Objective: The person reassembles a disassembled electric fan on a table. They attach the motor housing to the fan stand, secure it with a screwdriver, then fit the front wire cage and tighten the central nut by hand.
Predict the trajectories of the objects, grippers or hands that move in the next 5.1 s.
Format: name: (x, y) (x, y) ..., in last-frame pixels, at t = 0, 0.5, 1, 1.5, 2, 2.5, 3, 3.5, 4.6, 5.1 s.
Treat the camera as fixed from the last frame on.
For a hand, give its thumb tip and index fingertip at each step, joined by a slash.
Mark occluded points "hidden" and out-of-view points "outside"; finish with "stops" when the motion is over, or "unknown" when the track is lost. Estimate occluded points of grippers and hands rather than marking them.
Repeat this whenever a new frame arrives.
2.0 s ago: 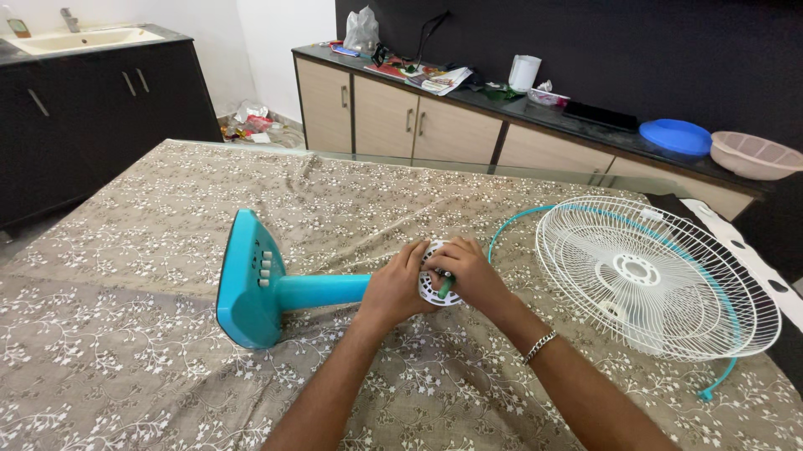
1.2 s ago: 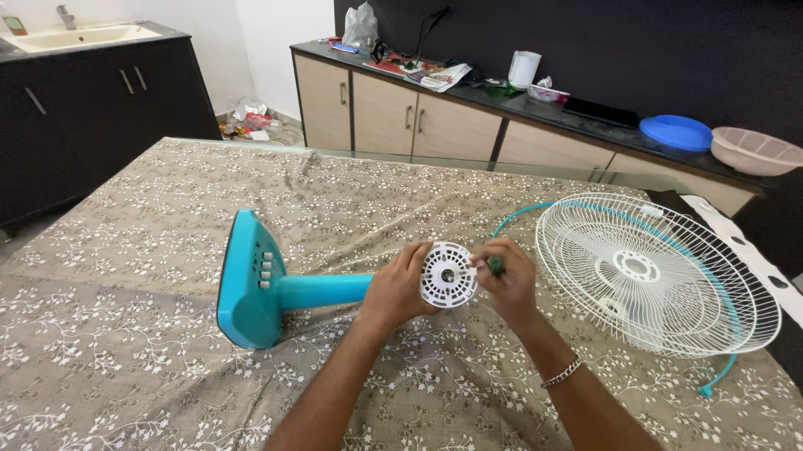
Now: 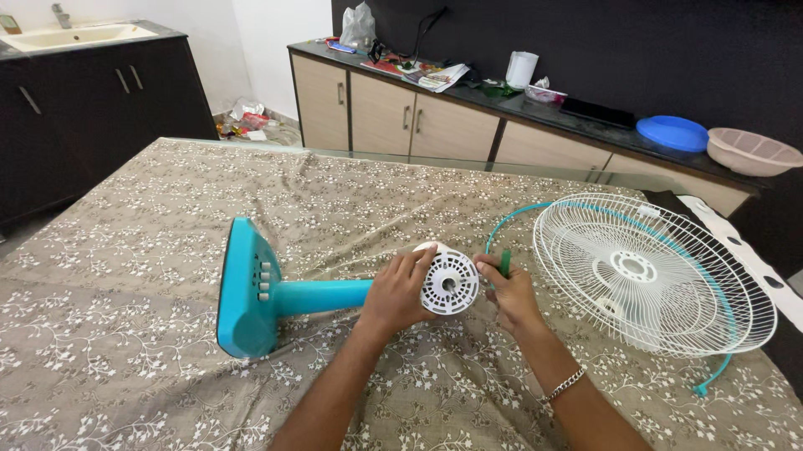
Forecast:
green-handled screwdriver: (503, 266) (477, 298) (450, 289) (446, 289) (444, 286) (448, 284) (448, 283) (450, 277) stops
left hand: (441, 314)/(432, 244) (439, 315)/(421, 251) (439, 319)/(424, 258) (440, 319)/(423, 258) (440, 316)/(424, 257) (441, 318)/(422, 255) stops
right hand: (481, 266)/(478, 259) (456, 296)/(458, 286) (435, 294)/(441, 283) (437, 297)/(439, 285) (438, 297)/(437, 283) (440, 294)/(437, 278) (439, 295)/(437, 278) (436, 303)/(440, 275) (446, 281)/(455, 271) (438, 279)/(449, 270)

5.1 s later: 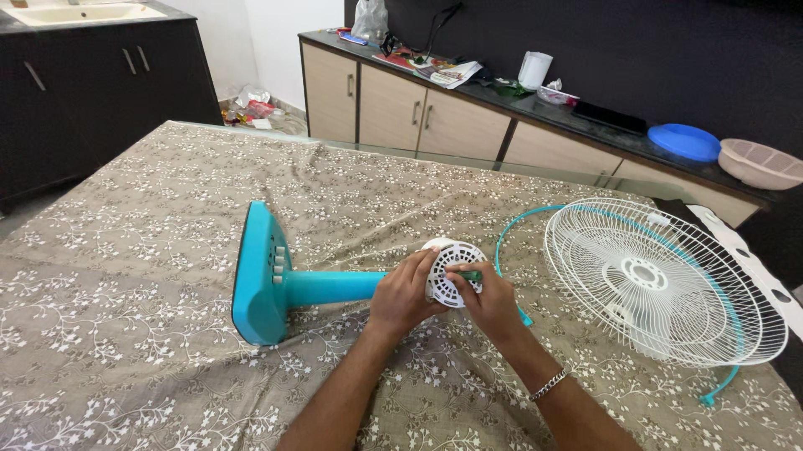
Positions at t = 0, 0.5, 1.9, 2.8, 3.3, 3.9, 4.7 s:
right hand: (452, 278)/(463, 269) (452, 279)/(462, 269) (447, 298)/(444, 281) (452, 286)/(446, 274) (444, 291)/(442, 283) (446, 277)/(440, 261) (441, 288)/(438, 271)

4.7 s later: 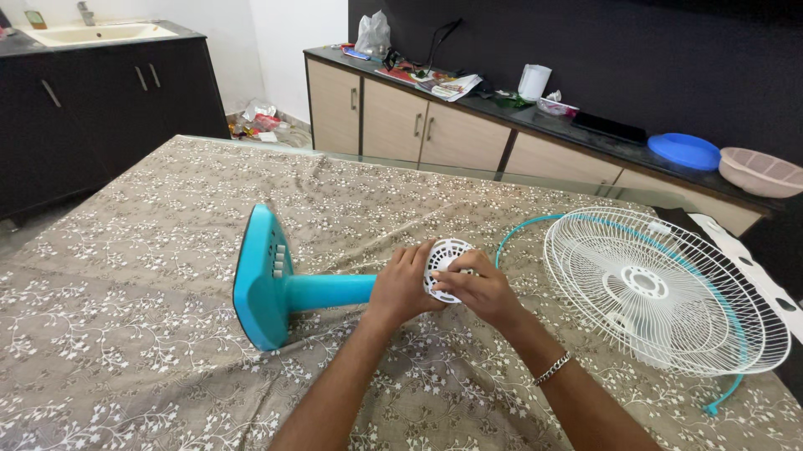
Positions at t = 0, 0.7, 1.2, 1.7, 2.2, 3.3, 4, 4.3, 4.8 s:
green-handled screwdriver: hidden (519, 233) (497, 275) (493, 275) (487, 278) (492, 297) stops
left hand: (445, 305)/(430, 240) (448, 307)/(431, 243) (453, 308)/(430, 238) (449, 302)/(425, 242) (446, 301)/(430, 260) (431, 286)/(424, 279) (439, 289)/(427, 280) stops
right hand: (439, 290)/(436, 274) (513, 234)/(504, 235) (459, 305)/(486, 255) (458, 300)/(481, 260) (457, 300)/(476, 259) (446, 318)/(482, 288) stops

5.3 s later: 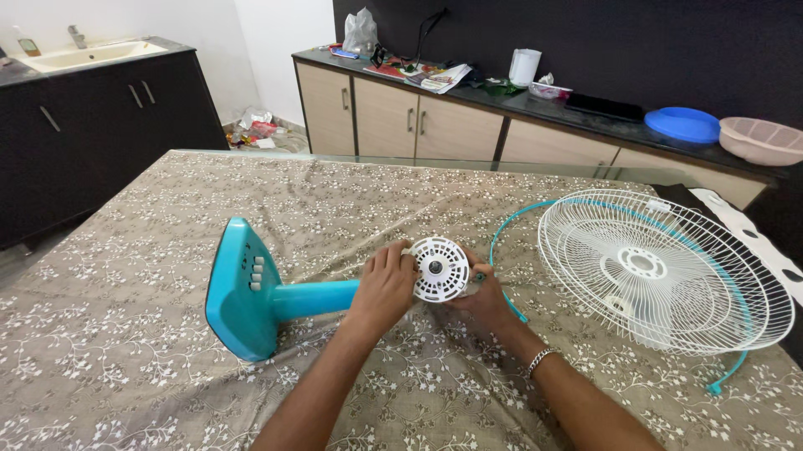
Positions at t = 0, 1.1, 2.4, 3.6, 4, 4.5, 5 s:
left hand: (417, 276)/(407, 265) (437, 292)/(429, 283) (440, 288)/(430, 277) (440, 289)/(420, 272) stops

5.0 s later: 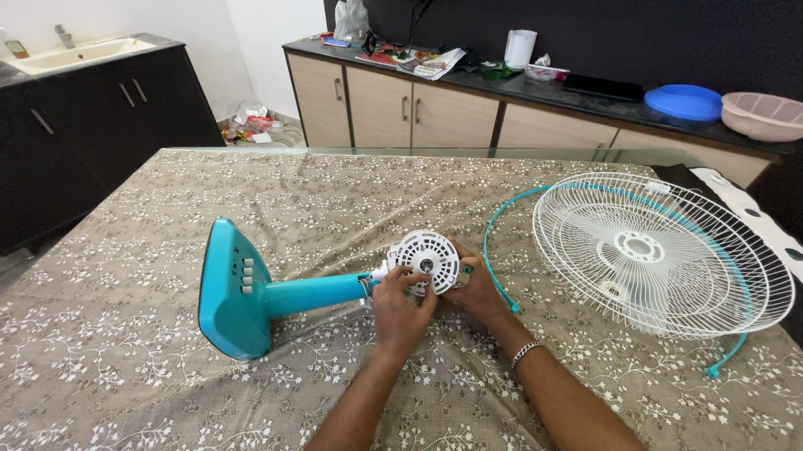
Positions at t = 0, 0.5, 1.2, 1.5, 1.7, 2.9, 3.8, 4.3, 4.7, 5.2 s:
green-handled screwdriver: (467, 269) (466, 270) (466, 269) (469, 263) (475, 258) (463, 257) (452, 263) (444, 256) (439, 249) (431, 242)
left hand: (432, 286)/(408, 268) (429, 288)/(419, 274) (432, 307)/(397, 263) (413, 300)/(395, 244) (413, 296)/(393, 242) (418, 290)/(390, 254) (416, 290)/(387, 254) (419, 289)/(387, 252) (418, 287)/(386, 250) (417, 280)/(387, 230)
right hand: (435, 290)/(454, 262) (437, 291)/(457, 263) (436, 292)/(456, 263) (440, 292)/(462, 263) (464, 265)/(463, 259) (455, 264)/(463, 249) (435, 282)/(429, 273) (441, 277)/(430, 266) (441, 275)/(429, 260) (429, 246)/(418, 232)

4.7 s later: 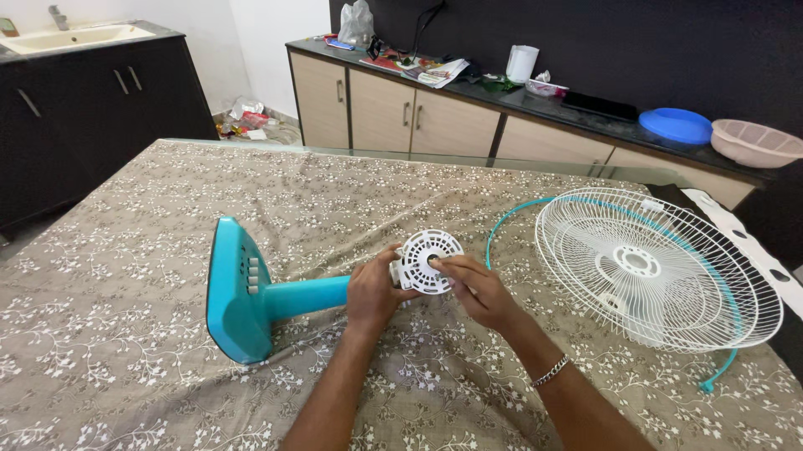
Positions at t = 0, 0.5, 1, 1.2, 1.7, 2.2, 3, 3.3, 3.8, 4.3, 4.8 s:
teal fan stand with white motor housing: (321, 292) (322, 293) (322, 286) (324, 285) (325, 300) (336, 308) (338, 309) (339, 311) (335, 312) (332, 306) (333, 303)
green-handled screwdriver: (450, 257) (443, 249) (445, 232) (464, 215) (476, 245) (483, 247) (472, 238) (474, 239) (459, 265) hidden hidden
left hand: (424, 294)/(394, 255) (424, 287)/(396, 235) (431, 266)/(399, 209) (437, 276)/(413, 209) (445, 292)/(432, 225) (459, 305)/(446, 237) (460, 291)/(441, 231) (461, 294)/(443, 232) (458, 305)/(447, 235) (449, 307)/(446, 237) (450, 299)/(446, 231)
right hand: (450, 283)/(439, 267) (440, 253)/(430, 238) (441, 240)/(440, 223) (463, 220)/(463, 206) (478, 250)/(478, 229) (488, 251)/(489, 228) (470, 242)/(472, 223) (473, 243)/(474, 222) (466, 271)/(451, 257) (457, 291)/(452, 278) (454, 288)/(446, 278)

